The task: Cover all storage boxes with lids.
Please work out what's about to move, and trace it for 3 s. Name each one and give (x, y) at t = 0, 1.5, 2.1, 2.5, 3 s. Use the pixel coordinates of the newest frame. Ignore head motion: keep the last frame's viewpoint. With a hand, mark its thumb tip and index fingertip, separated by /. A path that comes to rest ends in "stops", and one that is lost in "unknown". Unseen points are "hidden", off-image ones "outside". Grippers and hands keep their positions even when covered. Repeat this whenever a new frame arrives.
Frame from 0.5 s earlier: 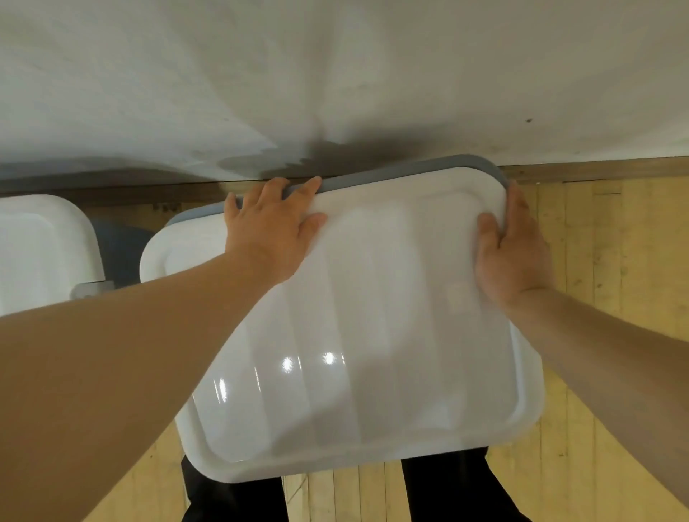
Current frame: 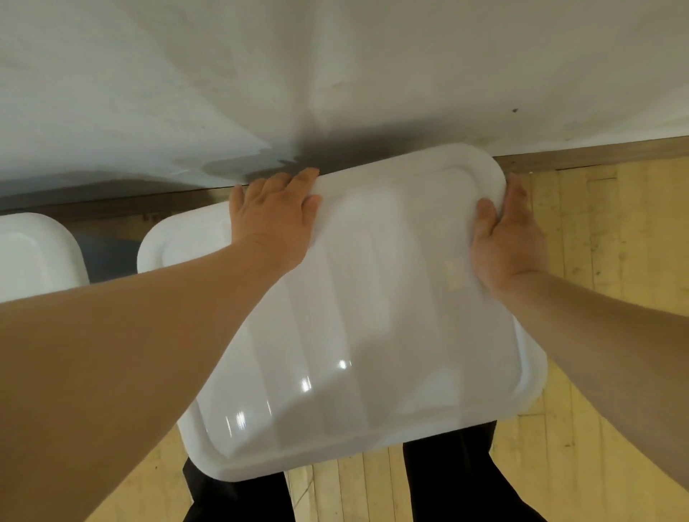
white plastic storage box lid: (350, 312) (325, 311) stops
left hand: (313, 191)/(308, 165) (382, 308)/(364, 224) (199, 374)/(134, 331) (191, 369)/(149, 323) (197, 378)/(139, 319)
right hand: (487, 199)/(509, 174) (459, 315)/(484, 252) (233, 402)/(254, 289) (229, 401)/(250, 289) (224, 396)/(244, 285)

